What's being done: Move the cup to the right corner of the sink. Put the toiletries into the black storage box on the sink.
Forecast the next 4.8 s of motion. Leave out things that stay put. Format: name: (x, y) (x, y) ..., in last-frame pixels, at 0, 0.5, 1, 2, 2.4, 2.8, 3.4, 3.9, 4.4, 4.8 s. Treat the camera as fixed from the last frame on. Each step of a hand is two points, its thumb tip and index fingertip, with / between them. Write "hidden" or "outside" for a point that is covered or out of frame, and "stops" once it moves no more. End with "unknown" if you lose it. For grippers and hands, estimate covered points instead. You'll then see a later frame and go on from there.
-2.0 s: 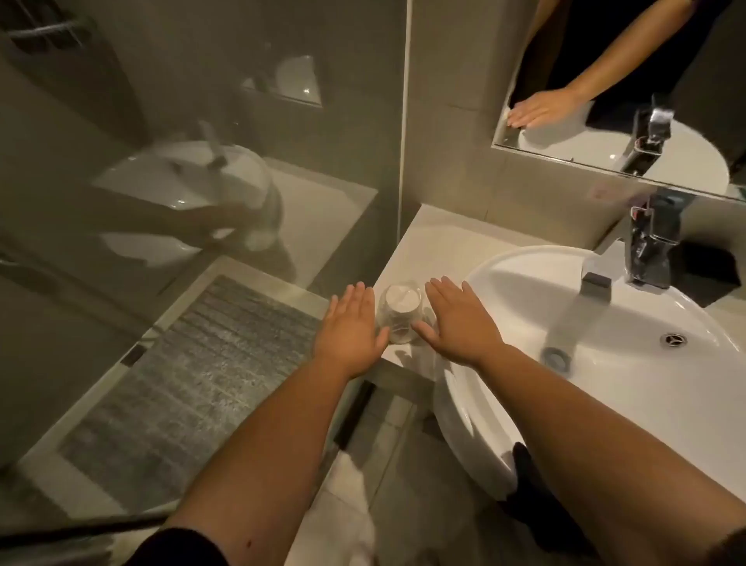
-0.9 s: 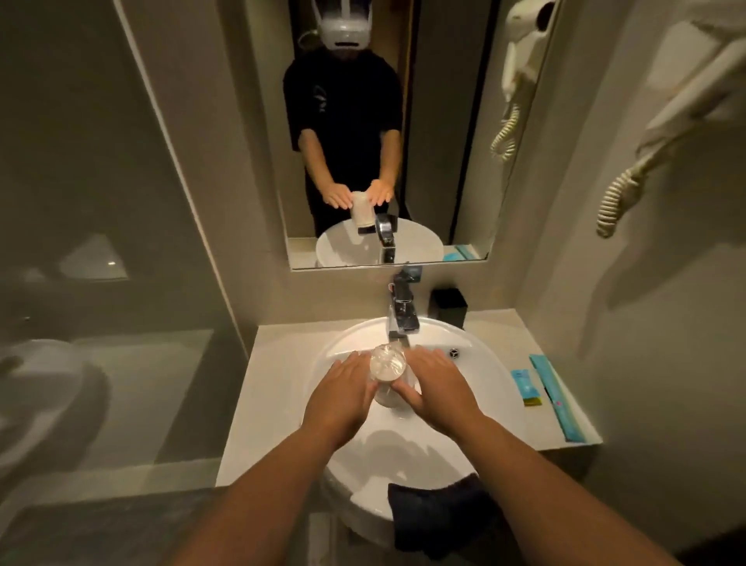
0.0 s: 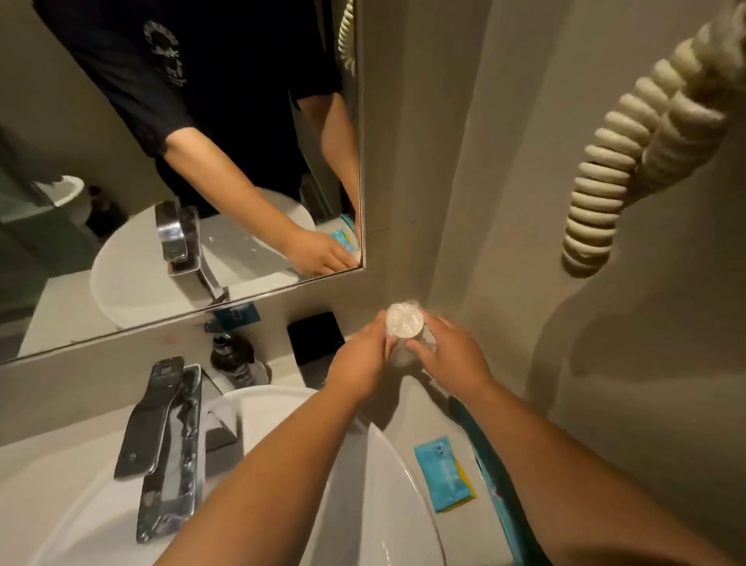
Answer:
small blue and yellow sachets: (444, 474) (444, 474) (444, 474) (441, 419) (412, 377) (398, 374) (379, 375) (328, 328) (320, 334) (319, 344)
left hand: (401, 335)/(396, 312) (400, 333)/(397, 313) (379, 416)/(375, 400) (388, 379)/(392, 392) (380, 342)/(404, 360) (375, 353)/(375, 357) (371, 352)/(365, 353) (299, 307)/(308, 308) (293, 314)/(299, 317) (294, 326)/(296, 330)
right hand: (408, 341)/(415, 310) (406, 335)/(414, 313) (450, 456)/(461, 462) (442, 414)/(439, 402) (415, 372)/(411, 353) (401, 368)/(389, 345) (384, 350)/(387, 356) (331, 301)/(331, 302) (325, 308)/(325, 312) (325, 318)/(325, 321)

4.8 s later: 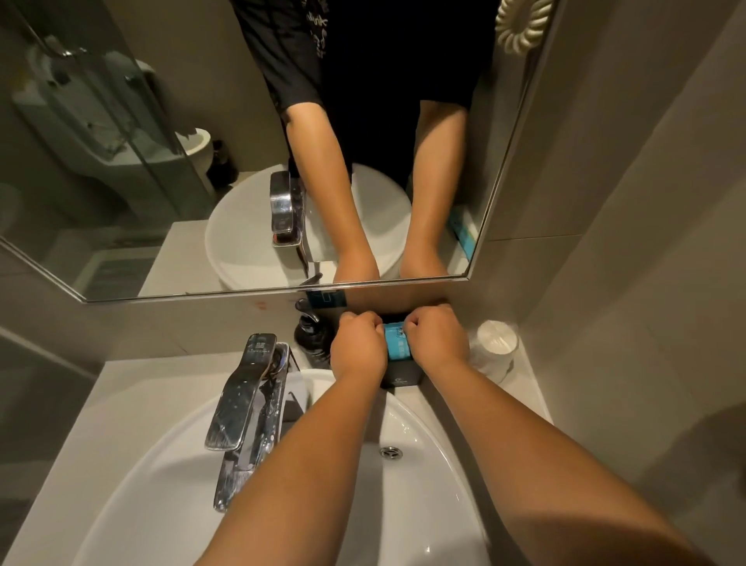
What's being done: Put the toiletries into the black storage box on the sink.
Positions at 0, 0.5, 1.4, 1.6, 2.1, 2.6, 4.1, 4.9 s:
small blue and yellow sachets: (396, 342) (394, 342) (400, 357) stops
long teal toiletry packet: hidden hidden hidden outside hidden (396, 291) (377, 295) (377, 295)
long white and black toiletry packet: hidden hidden hidden hidden outside outside outside (547, 514)
left hand: (376, 319)/(377, 323) (378, 328)/(375, 324) (390, 407)/(367, 363) (391, 406)/(369, 363) (373, 372)/(373, 353) (384, 291)/(392, 292) (385, 421)/(358, 377) (386, 405)/(377, 371)
right hand: (409, 318)/(408, 320) (407, 325)/(411, 317) (566, 518)/(559, 494) (559, 525)/(548, 491) (547, 403)/(556, 432) (405, 279)/(407, 296) (553, 509)/(563, 492) (529, 424)/(534, 444)

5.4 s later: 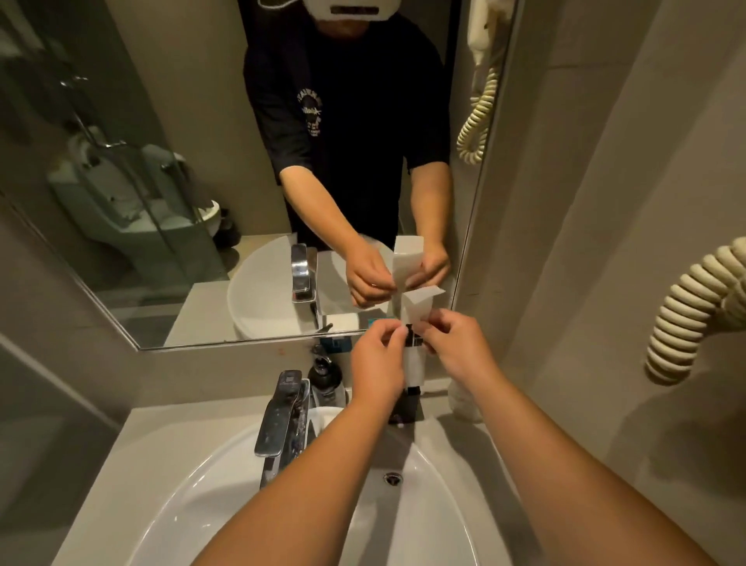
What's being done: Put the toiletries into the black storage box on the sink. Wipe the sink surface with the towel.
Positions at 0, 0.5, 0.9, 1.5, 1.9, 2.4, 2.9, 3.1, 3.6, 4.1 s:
long white and black toiletry packet: (415, 341) (403, 356) (396, 367) stops
left hand: (402, 325)/(406, 325) (389, 354)/(393, 357) (380, 372)/(386, 376) (402, 407)/(382, 384) (393, 546)/(377, 502) outside outside outside outside outside
right hand: (414, 321)/(412, 325) (405, 351)/(402, 355) (397, 369)/(400, 380) (424, 395)/(429, 374) (404, 525)/(412, 469) outside outside outside outside outside

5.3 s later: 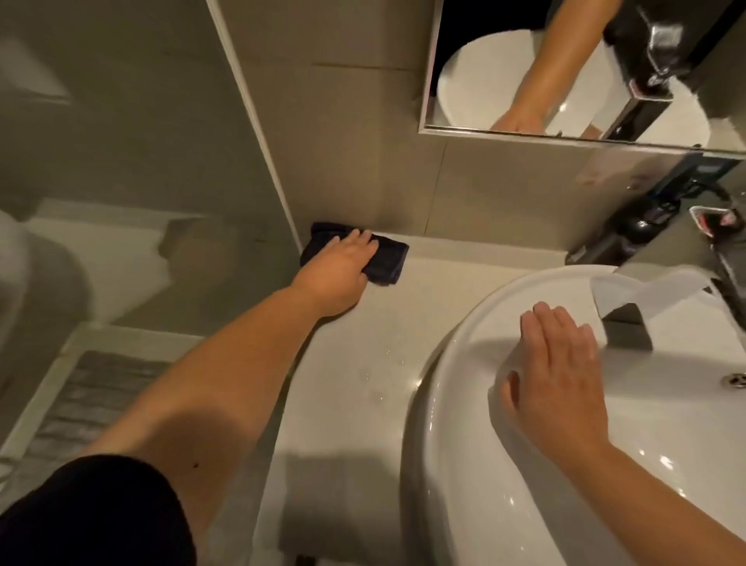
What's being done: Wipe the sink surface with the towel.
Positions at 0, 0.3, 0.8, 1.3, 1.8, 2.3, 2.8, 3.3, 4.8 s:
dark navy towel: (359, 252) (339, 329) outside (285, 476) (418, 262) (357, 412) outside (337, 470) outside
left hand: (359, 270)/(371, 237) (347, 349)/(352, 307) outside (251, 429)/(272, 424) (425, 283)/(439, 251) (379, 445)/(396, 392) outside (294, 432)/(324, 422) outside/(409, 564)
right hand: (518, 370)/(530, 318) (522, 383)/(531, 320) (532, 392)/(527, 312) (536, 399)/(529, 313) (519, 392)/(531, 310) (515, 396)/(531, 311) (529, 399)/(532, 315) (529, 400)/(530, 314) (503, 443)/(516, 372)

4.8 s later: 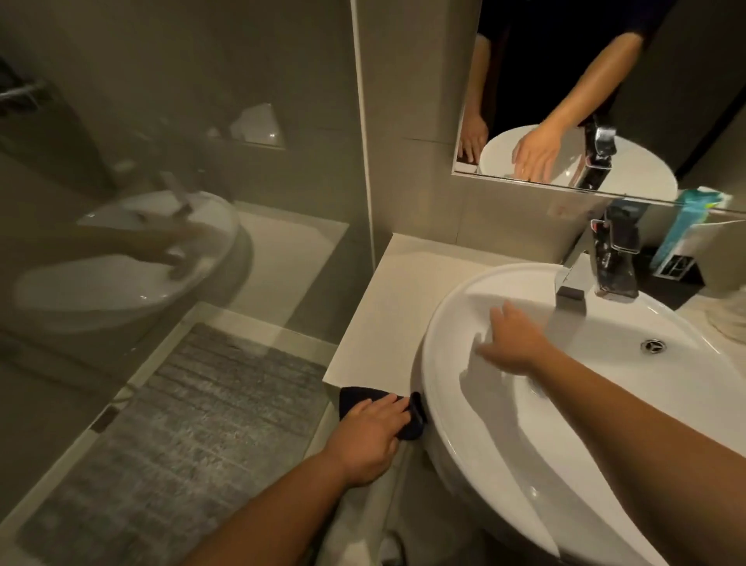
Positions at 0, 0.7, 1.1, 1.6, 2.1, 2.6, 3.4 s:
dark navy towel: (384, 411) (612, 512) outside outside outside (578, 540) outside
left hand: (395, 433)/(411, 406) (588, 553)/(607, 466) outside/(637, 470) outside outside (527, 470)/(524, 449) (557, 565)/(553, 522)
right hand: (476, 343)/(494, 313) (586, 470)/(570, 468) outside outside outside (645, 518)/(642, 505) outside/(630, 550)

